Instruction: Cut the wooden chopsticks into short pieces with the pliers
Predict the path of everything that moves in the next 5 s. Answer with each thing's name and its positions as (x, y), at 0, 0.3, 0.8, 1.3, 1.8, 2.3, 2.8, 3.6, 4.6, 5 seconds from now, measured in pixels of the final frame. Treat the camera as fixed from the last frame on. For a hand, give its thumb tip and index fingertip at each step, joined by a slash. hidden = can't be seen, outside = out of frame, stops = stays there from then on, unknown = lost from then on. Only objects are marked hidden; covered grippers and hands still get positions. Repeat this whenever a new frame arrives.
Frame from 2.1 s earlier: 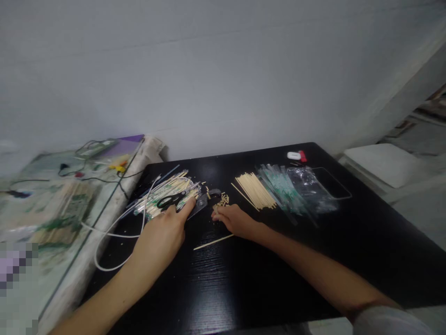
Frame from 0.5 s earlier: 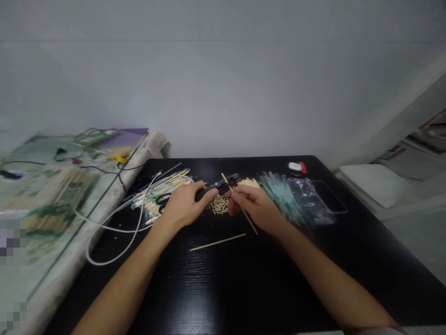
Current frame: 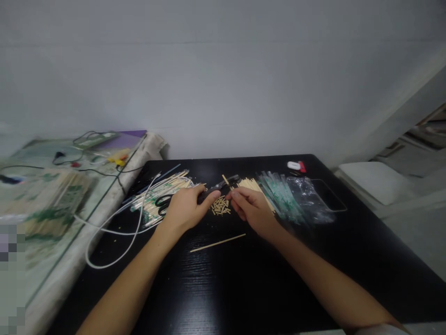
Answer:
black cutting pliers: (212, 191) (212, 191) (214, 196) (216, 205) (216, 205) (218, 205) (211, 195) (215, 196) stops
wooden chopstick: (238, 200) (242, 211) (244, 221) (248, 232) (249, 235) (252, 231) (246, 209) (244, 206) stops
left hand: (218, 191)/(204, 203) (216, 193)/(205, 201) (217, 197)/(208, 205) (207, 210)/(222, 204) (202, 210)/(220, 205) (219, 212)/(213, 213) (217, 198)/(210, 206) (217, 202)/(215, 201) stops
right hand: (231, 191)/(226, 200) (232, 196)/(229, 208) (236, 195)/(228, 201) (235, 198)/(233, 207) (230, 195)/(237, 206) (238, 180)/(223, 197) (233, 192)/(235, 193) (234, 194)/(236, 205) (234, 196)/(234, 201) (234, 196)/(233, 201)

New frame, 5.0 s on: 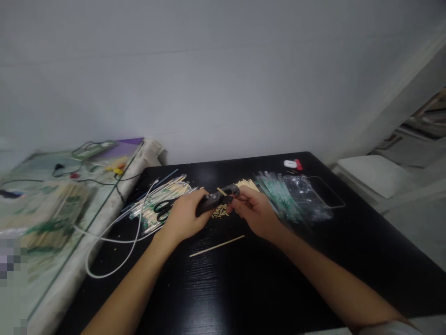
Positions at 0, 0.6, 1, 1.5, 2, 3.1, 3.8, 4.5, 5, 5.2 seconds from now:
black cutting pliers: (212, 200) (212, 202) (212, 203) (209, 200) (215, 204) (194, 190) (195, 191) (193, 181) (188, 181) (186, 181)
wooden chopstick: (238, 208) (238, 213) (241, 219) (238, 219) (244, 238) (235, 224) hidden hidden (230, 234) (230, 234)
wooden chopstick: (217, 246) (217, 246) (217, 246) (217, 246) (217, 246) (217, 246) (217, 246) (211, 236) (241, 176) (243, 175)
left hand: (214, 206)/(213, 203) (208, 209)/(213, 204) (208, 211)/(211, 210) (215, 206)/(205, 214) (217, 205)/(204, 220) (200, 188)/(183, 212) (204, 189)/(186, 213) (193, 179)/(184, 205) (207, 191)/(208, 200) (207, 192)/(208, 199)
right hand: (228, 198)/(228, 203) (227, 201)/(230, 212) (227, 205)/(230, 214) (228, 206)/(231, 182) (230, 217)/(223, 196) (227, 210)/(218, 202) (217, 238)/(214, 237) (222, 238)/(214, 242) (241, 175)/(242, 175) (242, 176)/(241, 176)

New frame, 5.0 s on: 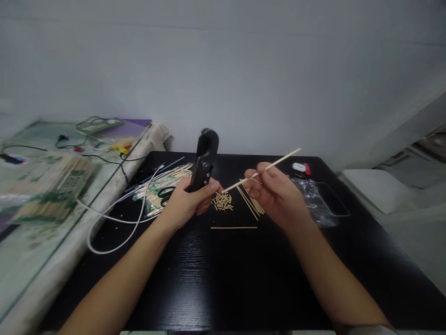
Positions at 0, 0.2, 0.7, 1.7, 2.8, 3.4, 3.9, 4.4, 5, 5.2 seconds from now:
black cutting pliers: (202, 169) (201, 169) (197, 170) (219, 187) stops
wooden chopstick: (261, 171) (263, 171) (249, 224) (257, 194) (255, 193) (254, 194) (254, 195) (254, 199) stops
left hand: (222, 182)/(220, 192) (221, 183)/(221, 190) (215, 185)/(211, 189) (215, 194)/(215, 192) (218, 195)/(215, 195) (209, 197)/(211, 196) stops
right hand: (260, 171)/(259, 171) (261, 172)/(259, 172) (232, 203)/(226, 196) (243, 184)/(241, 193) (242, 186)/(238, 191) (240, 186)/(239, 195) (238, 186)/(240, 189) (239, 187)/(241, 198) (239, 186)/(238, 198) (239, 186)/(237, 198)

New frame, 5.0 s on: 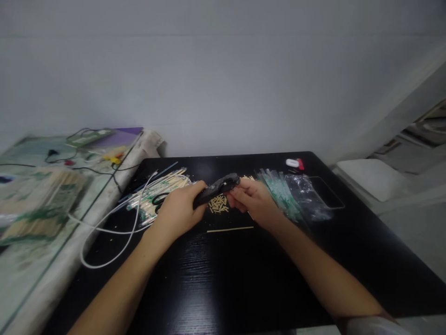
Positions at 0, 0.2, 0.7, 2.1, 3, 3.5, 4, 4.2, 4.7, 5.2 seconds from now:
black cutting pliers: (211, 191) (212, 191) (211, 191) (212, 192) (213, 193) (213, 194) (208, 199) (207, 198) (202, 192) (199, 180)
wooden chopstick: (242, 201) (242, 202) (242, 201) (248, 207) (249, 208) (250, 210) (242, 204) (242, 206) (239, 198) (222, 189)
left hand: (203, 200)/(203, 200) (204, 200)/(204, 201) (201, 200)/(203, 200) (208, 200)/(207, 201) (208, 201)/(208, 199) (209, 201)/(207, 200) (204, 207)/(199, 203) (204, 205)/(197, 199) (200, 200)/(193, 197) (209, 186)/(202, 199)
right hand: (228, 187)/(229, 199) (228, 187)/(227, 200) (227, 185)/(224, 195) (226, 184)/(225, 195) (227, 186)/(226, 194) (226, 188)/(224, 195) (228, 193)/(220, 192) (227, 198)/(218, 193) (228, 190)/(221, 187) (237, 171)/(244, 175)

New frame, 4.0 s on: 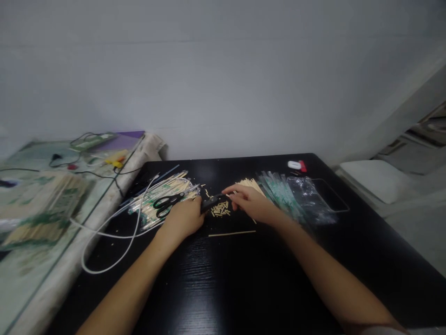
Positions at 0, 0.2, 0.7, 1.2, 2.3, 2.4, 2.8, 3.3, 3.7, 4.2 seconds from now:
black cutting pliers: (209, 203) (209, 201) (203, 196) (200, 184) (180, 176) (182, 176) (190, 180) (203, 187) stops
wooden chopstick: (232, 234) (232, 234) (232, 234) (232, 234) (230, 235) (230, 234) (218, 216) (216, 212) (214, 213) (211, 213)
wooden chopstick: (244, 207) (244, 209) (241, 202) (224, 193) (205, 213) (205, 212) (209, 214) (213, 212) (213, 210) (210, 209)
left hand: (205, 210)/(200, 207) (206, 208)/(199, 203) (202, 203)/(194, 201) (210, 190)/(203, 203) (195, 184)/(189, 187) (197, 185)/(190, 188) (202, 187)/(198, 189) (215, 194)/(210, 195) (217, 197)/(213, 199) (215, 203)/(210, 200)
right hand: (230, 196)/(222, 195) (228, 201)/(219, 196) (230, 193)/(222, 190) (238, 175)/(246, 178) (231, 233)/(225, 231) (231, 232)/(225, 232) (219, 213)/(214, 215) (212, 213)/(211, 213) (213, 214)/(209, 217) (211, 220)/(207, 223)

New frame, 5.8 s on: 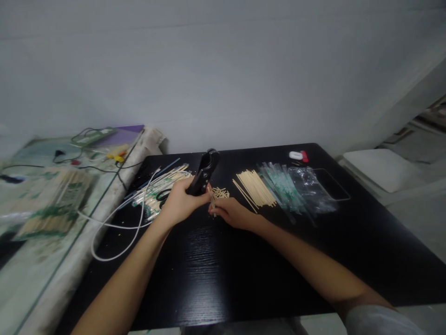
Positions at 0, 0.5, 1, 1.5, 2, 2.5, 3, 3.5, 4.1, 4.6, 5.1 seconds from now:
black cutting pliers: (201, 177) (201, 179) (203, 180) (202, 180) (184, 190) (195, 196) (194, 196) (194, 196) (194, 196) (195, 197) (184, 172)
wooden chopstick: (213, 202) (213, 202) (214, 203) (213, 203) (213, 205) (213, 206) (213, 206) (212, 206) (212, 206) (213, 207) (239, 195)
wooden chopstick: (212, 199) (211, 199) (212, 200) (211, 200) (210, 201) (211, 202) (211, 202) (210, 202) (210, 202) (211, 203) (205, 173)
left hand: (212, 193)/(209, 192) (212, 195)/(210, 194) (215, 196)/(212, 195) (214, 196)/(211, 194) (182, 199)/(181, 189) (184, 208)/(191, 187) (183, 211)/(192, 189) (177, 213)/(191, 190) (172, 212)/(189, 192) (172, 212)/(188, 194) (178, 181)/(179, 175)
right hand: (212, 209)/(211, 216) (211, 211)/(209, 216) (212, 202)/(208, 206) (211, 201)/(210, 207) (209, 200)/(205, 206) (208, 203)/(204, 205) (208, 203)/(204, 205) (207, 203)/(205, 206) (208, 203)/(205, 206) (207, 204)/(205, 207) (230, 185)/(228, 184)

